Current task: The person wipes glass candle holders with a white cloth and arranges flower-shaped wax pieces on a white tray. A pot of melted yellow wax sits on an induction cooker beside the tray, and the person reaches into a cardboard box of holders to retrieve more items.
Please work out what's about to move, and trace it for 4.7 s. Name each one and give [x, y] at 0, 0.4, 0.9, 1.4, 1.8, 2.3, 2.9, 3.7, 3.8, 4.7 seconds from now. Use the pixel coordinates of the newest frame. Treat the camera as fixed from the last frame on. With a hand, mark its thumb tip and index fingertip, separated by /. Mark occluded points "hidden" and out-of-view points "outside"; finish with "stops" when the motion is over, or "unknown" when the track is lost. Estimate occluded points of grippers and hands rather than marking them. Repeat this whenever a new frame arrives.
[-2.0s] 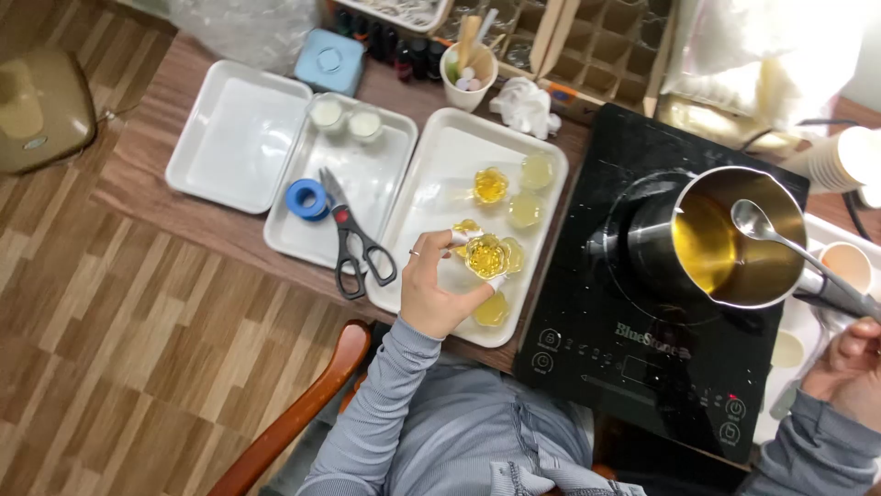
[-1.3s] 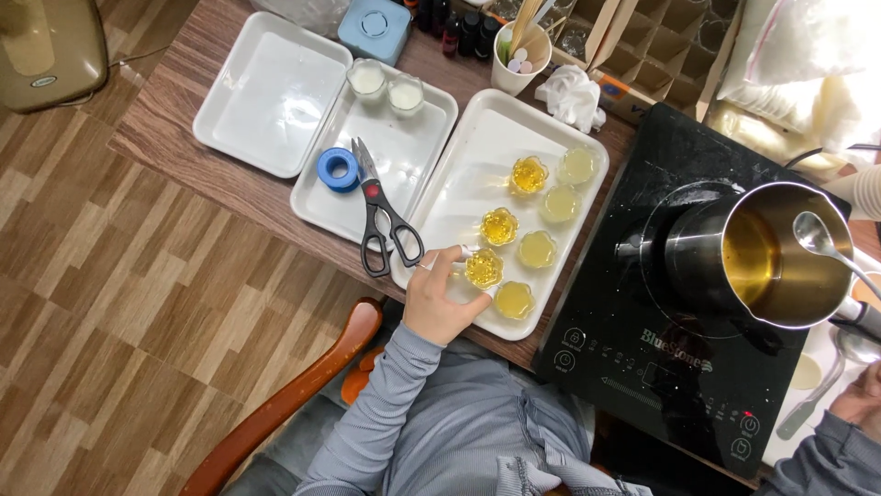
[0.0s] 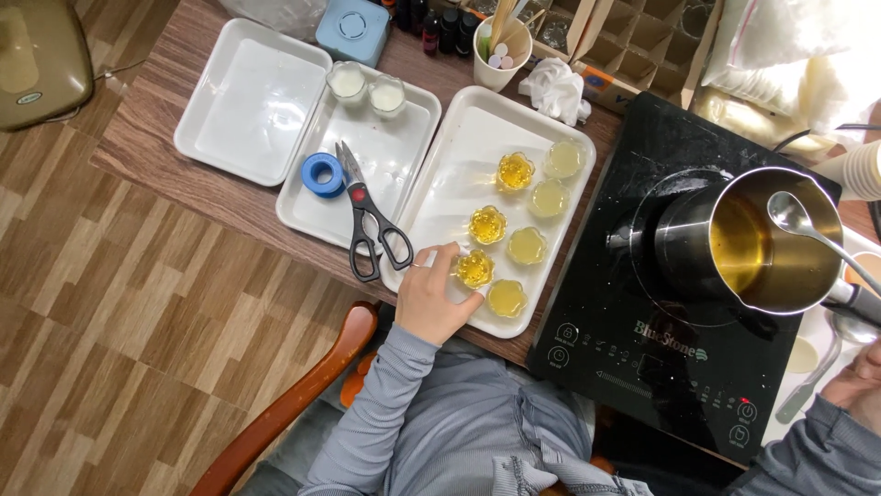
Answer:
long metal spoon: [840, 251] [823, 268] [775, 285] [759, 283] [754, 290] [743, 288] [839, 379] [797, 379] [797, 379] [828, 353]
left hand: [477, 292]/[456, 247] [489, 281]/[474, 240] [510, 270]/[505, 242] [529, 267]/[527, 241] [540, 267]/[537, 243] [545, 268]/[540, 241] [611, 315]/[613, 292] [574, 296]/[576, 274] [573, 295]/[574, 271] [543, 273]/[536, 252]
right hand: outside outside/[869, 365] [866, 353]/[853, 351] [814, 321]/[809, 317] [781, 331]/[800, 333] [768, 331]/[788, 334] outside [821, 432]/[820, 427] [810, 422]/[809, 420] [842, 423]/[851, 419]

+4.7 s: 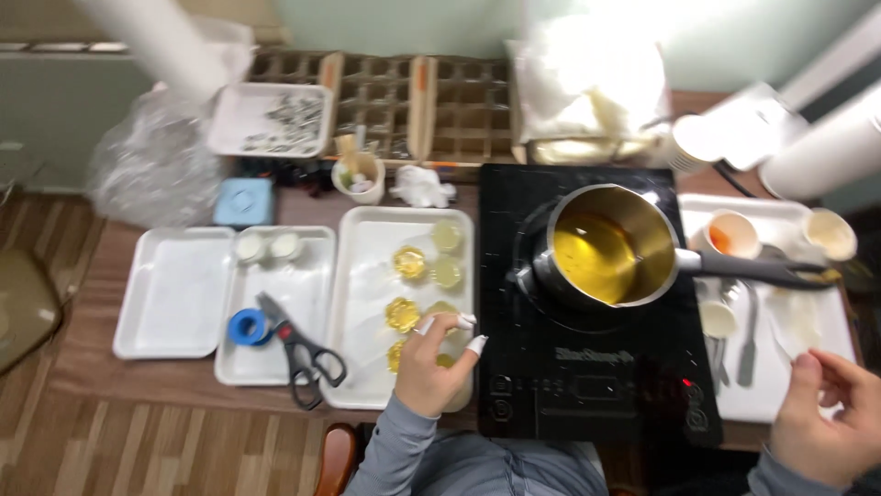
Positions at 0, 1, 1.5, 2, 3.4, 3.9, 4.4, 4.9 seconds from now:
empty clear glass candle holder: hidden hidden hidden hidden [413, 257] [405, 277] [404, 282] [408, 270]
left hand: [477, 342]/[463, 326] [447, 267]/[431, 247] [442, 255]/[429, 237] [436, 258]/[423, 238] [443, 272]/[408, 223] [427, 291]/[393, 257] [432, 288]/[389, 272] [426, 287]/[390, 259]
right hand: [802, 380]/[808, 373] [499, 112]/[503, 113] [486, 101]/[492, 103] [493, 99]/[496, 106] [443, 262]/[423, 251] [423, 169]/[427, 168] [433, 184]/[432, 181] [447, 186]/[427, 184]

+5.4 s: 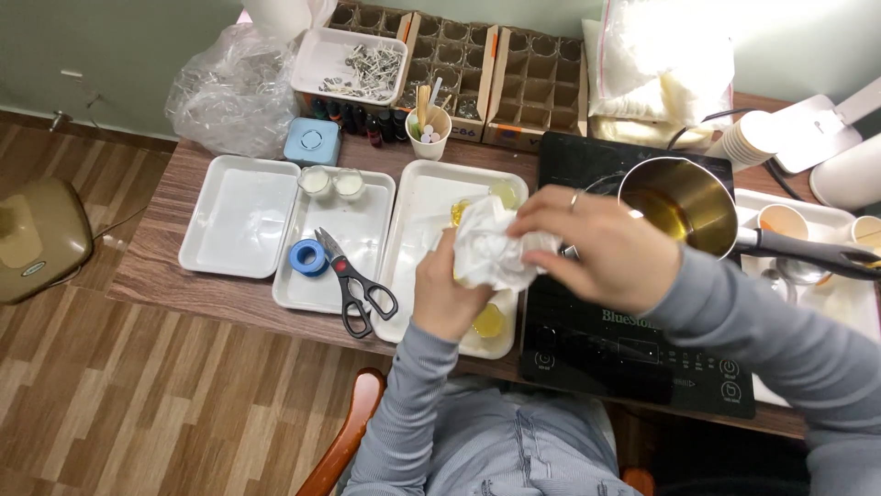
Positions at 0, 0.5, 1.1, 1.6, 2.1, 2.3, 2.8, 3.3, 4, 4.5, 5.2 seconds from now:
empty clear glass candle holder: [479, 254] [505, 298] [516, 306] [535, 317] [516, 316] [521, 331] [525, 308] [520, 301] [527, 295] [517, 305] [528, 332]
crumpled white cloth: [496, 245] [516, 295] [553, 309] [559, 319] [551, 317] [537, 330] [574, 294] [549, 318] [555, 299] [536, 312] [564, 320]
left hand: [504, 274]/[474, 236] [514, 317]/[505, 272] [519, 328]/[519, 275] [530, 334]/[535, 290] [524, 340]/[514, 287] [544, 357]/[535, 304] [537, 332]/[520, 283] [534, 322]/[521, 274] [530, 305]/[519, 267] [530, 317]/[524, 273] [547, 344]/[537, 293]
right hand: [528, 260]/[515, 237] [539, 333]/[528, 315] [550, 333]/[548, 314] [537, 308]/[542, 290] [553, 308]/[554, 281] [543, 318]/[538, 292] [573, 282]/[588, 272] [547, 329]/[523, 313] [546, 285]/[552, 269] [554, 329]/[541, 303] [554, 320]/[550, 282]

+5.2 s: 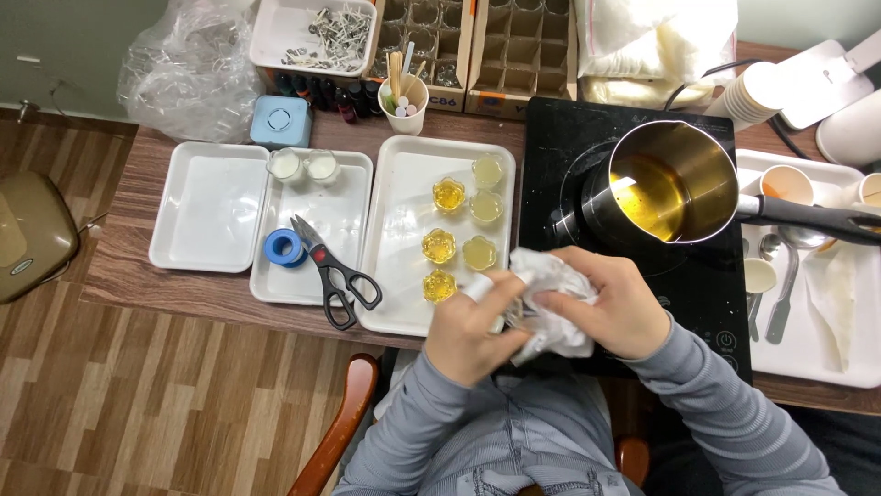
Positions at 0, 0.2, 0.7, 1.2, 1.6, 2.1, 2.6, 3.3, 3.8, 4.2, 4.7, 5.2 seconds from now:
empty clear glass candle holder: [515, 317] [537, 326] [521, 297] [534, 304] [536, 230] [538, 234] [523, 232] [522, 229] [520, 229] [519, 232] stops
crumpled white cloth: [551, 303] [568, 332] [611, 297] [579, 301] [575, 211] [557, 212] [531, 211] [533, 208] [531, 210] [531, 212] [529, 215] [529, 219]
flower-shaped glass of golden wax: [449, 194] [449, 194] [449, 194] [449, 194] [449, 194] [449, 194] [451, 197] [453, 194] [455, 194] [453, 191] [434, 180] [418, 168]
left hand: [535, 328]/[522, 276] [546, 343]/[537, 289] [529, 318]/[504, 270] [537, 322]/[518, 275] [478, 295]/[457, 254] [424, 230]/[410, 207] [464, 215]/[444, 183] [454, 215]/[447, 184] [461, 217]/[450, 181] [457, 212]/[445, 181] [440, 200]/[426, 167] [427, 190]/[408, 155]
right hand: [541, 304]/[535, 264] [551, 307]/[552, 295] [622, 276]/[611, 262] [554, 300]/[558, 275] [555, 215]/[558, 213] [546, 215]/[549, 210] [526, 219]/[530, 211] [527, 215]/[532, 208] [524, 216]/[531, 210] [523, 217]/[531, 211] [523, 220]/[529, 214] [525, 224]/[530, 218]

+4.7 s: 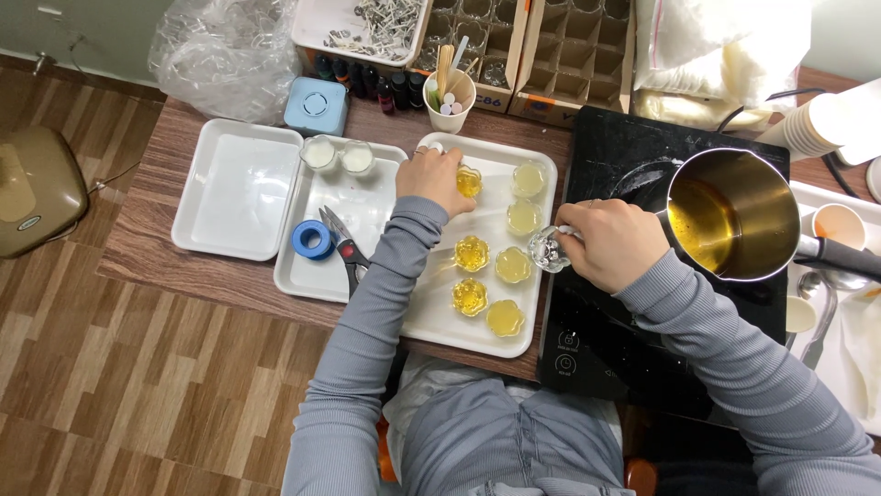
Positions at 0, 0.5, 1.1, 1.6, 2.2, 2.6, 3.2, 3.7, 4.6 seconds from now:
empty clear glass candle holder: [551, 249] [553, 252] [555, 255] [561, 263] [556, 268] [555, 268] [554, 268] [569, 274] [567, 280]
crumpled white cloth: [566, 230] [565, 234] [568, 236] [575, 245] [570, 250] [568, 250] [568, 251] [589, 256] [585, 261]
flower-shaped glass of golden wax: [465, 182] [449, 168] stops
flower-shaped glass of pale wax: [529, 179] [529, 179] [529, 179] [534, 177] [534, 176] [521, 174] [502, 171] [487, 168] [487, 168]
left hand: [468, 202]/[456, 167] [454, 191]/[438, 152] [459, 187]/[435, 146] [537, 193]/[514, 162] [529, 189]/[518, 159] [504, 176]/[495, 153] [491, 172]/[485, 156] [520, 235]/[517, 191] [521, 233]/[514, 193]
right hand: [559, 235]/[565, 229] [561, 239]/[565, 232] [563, 242]/[568, 235] [569, 248]/[576, 243] [565, 253]/[570, 248] [561, 254]/[569, 248] [562, 254]/[567, 248] [581, 260]/[584, 254] [578, 265]/[581, 259]

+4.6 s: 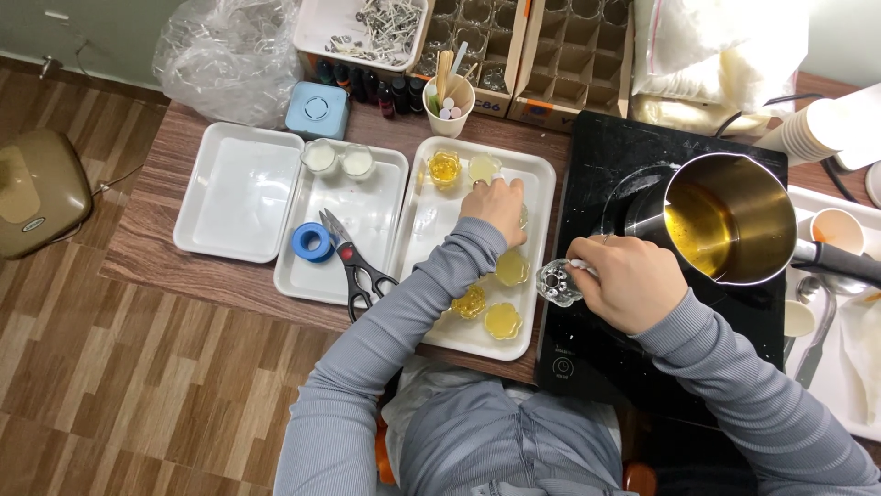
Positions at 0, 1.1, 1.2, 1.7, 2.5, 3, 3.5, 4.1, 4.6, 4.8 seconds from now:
empty clear glass candle holder: [560, 282] [550, 284] [549, 285] [545, 283] [548, 280] [549, 279] [549, 279] [549, 280] [542, 281] [541, 283]
crumpled white cloth: [578, 263] [568, 266] [567, 266] [560, 264] [565, 261] [566, 261] [566, 261] [568, 262] [559, 263] [558, 264]
flower-shaped glass of pale wax: [520, 218] [444, 210] [444, 211] [431, 211] stops
flower-shaped glass of golden wax: [470, 258] [470, 258] [470, 258] [470, 258] [484, 259] [492, 229] [489, 215] [477, 216] stops
left hand: [517, 235]/[510, 196] [443, 224]/[430, 196] [442, 223]/[430, 196] [470, 249]/[458, 220] [479, 268]/[469, 237] [488, 243]/[478, 215] [486, 234]/[475, 202] [464, 292]/[454, 234] [463, 325]/[468, 259] [463, 324]/[466, 257]
right hand: [571, 268]/[574, 262] [560, 270]/[566, 265] [560, 270]/[566, 265] [554, 268]/[559, 262] [557, 267]/[563, 260] [559, 266]/[563, 260] [559, 265]/[567, 259] [559, 266]/[566, 262] [550, 268]/[556, 264] [550, 269]/[557, 264]

